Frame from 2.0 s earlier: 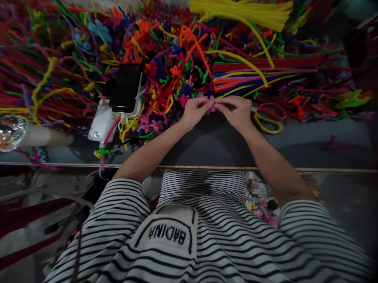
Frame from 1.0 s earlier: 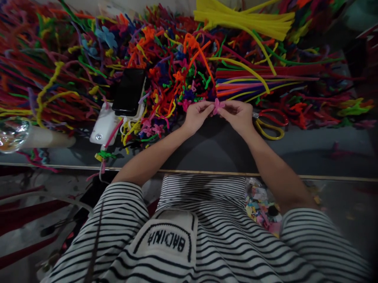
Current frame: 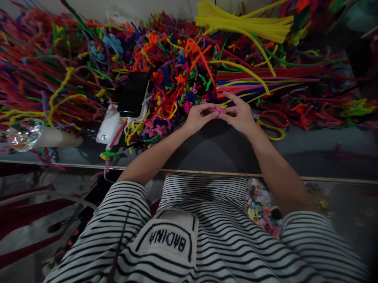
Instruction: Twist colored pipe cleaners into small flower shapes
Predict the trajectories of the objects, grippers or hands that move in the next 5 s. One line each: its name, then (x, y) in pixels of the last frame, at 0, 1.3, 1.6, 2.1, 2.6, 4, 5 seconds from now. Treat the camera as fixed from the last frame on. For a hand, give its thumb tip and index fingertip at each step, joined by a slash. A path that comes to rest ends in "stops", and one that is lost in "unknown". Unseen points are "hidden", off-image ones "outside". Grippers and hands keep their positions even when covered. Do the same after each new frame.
small pink pipe cleaner flower: (220, 112) (215, 107) (217, 109) stops
left hand: (220, 113)/(219, 109) (218, 106)/(212, 112) (218, 105)/(215, 112) (218, 107)/(215, 111) (216, 106)/(216, 106) (219, 110)/(216, 112) (219, 110)/(219, 111)
right hand: (215, 118)/(219, 94) (216, 115)/(220, 101) (222, 107)/(221, 104) (219, 110)/(216, 109) (218, 113)/(215, 110) (216, 109)/(220, 118) (215, 117)/(217, 116)

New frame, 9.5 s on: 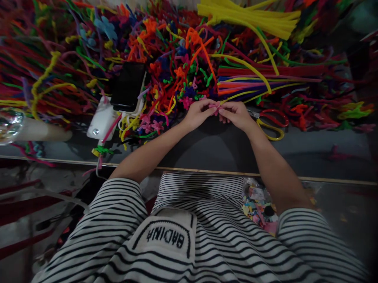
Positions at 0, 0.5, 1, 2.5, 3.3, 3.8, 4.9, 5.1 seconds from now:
left hand: (219, 107)/(218, 108) (219, 107)/(218, 109) (219, 107)/(218, 108) (209, 96)/(215, 107) (219, 105)/(214, 110) (219, 106)/(213, 112) (213, 108)/(210, 111) (212, 106)/(209, 111)
right hand: (215, 111)/(216, 115) (214, 109)/(216, 114) (215, 109)/(215, 113) (215, 108)/(216, 113) (215, 108)/(217, 108) (216, 105)/(219, 107) (212, 104)/(209, 103) (214, 103)/(212, 103)

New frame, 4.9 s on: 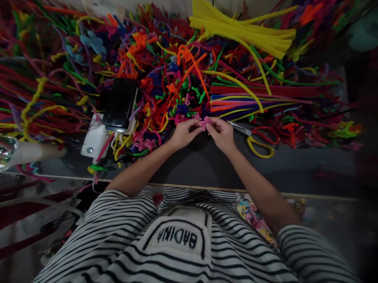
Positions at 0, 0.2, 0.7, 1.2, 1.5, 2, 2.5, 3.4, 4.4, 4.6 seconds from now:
left hand: (206, 129)/(204, 128) (204, 127)/(203, 128) (207, 127)/(206, 126) (209, 127)/(207, 121) (209, 126)/(209, 122) (208, 125)/(208, 125) (207, 125)/(208, 124) (206, 123)/(208, 124) (209, 130)/(208, 129) (209, 127)/(208, 124)
right hand: (205, 125)/(203, 121) (207, 124)/(205, 121) (205, 125)/(205, 120) (204, 130)/(205, 124) (204, 130)/(209, 118) (203, 133)/(208, 119) (204, 130)/(212, 110) (207, 126)/(207, 127) (203, 135)/(205, 114) (203, 133)/(207, 126)

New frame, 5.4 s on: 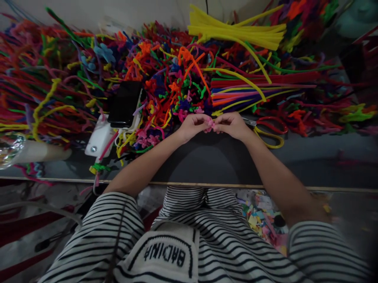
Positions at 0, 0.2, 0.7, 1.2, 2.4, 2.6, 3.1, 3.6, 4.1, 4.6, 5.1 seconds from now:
small pink pipe cleaner flower: (210, 125) (211, 125) (214, 117) (215, 120) (214, 114) (210, 115) (208, 118) (210, 118) (212, 117) (215, 122) (213, 127)
left hand: (215, 123)/(211, 125) (216, 127)/(212, 126) (213, 119)/(214, 114) (214, 120)/(213, 117) unknown
right hand: (209, 129)/(214, 127) (207, 132)/(215, 129) (210, 116)/(212, 117) (211, 120)/(212, 119) (210, 111)/(208, 115) (207, 113)/(205, 118) (206, 117)/(204, 119) (207, 116)/(205, 118) (208, 115)/(208, 120) (210, 120)/(211, 125) (206, 123)/(209, 129)

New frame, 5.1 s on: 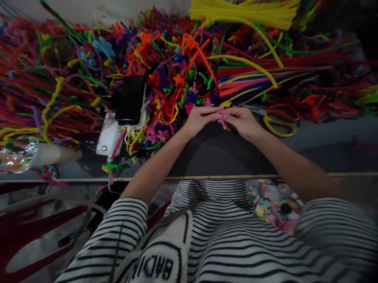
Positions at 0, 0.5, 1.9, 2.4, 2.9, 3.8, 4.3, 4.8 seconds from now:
small pink pipe cleaner flower: (224, 117) (221, 112) (227, 108) (221, 110) (224, 109) (221, 114) (224, 108) (219, 111)
right hand: (218, 114)/(219, 120) (217, 111)/(217, 118) (217, 107)/(219, 107) (217, 110)/(218, 109) (217, 108)/(219, 108) (214, 115)/(219, 114) (218, 105)/(221, 107) (216, 110)/(221, 110)

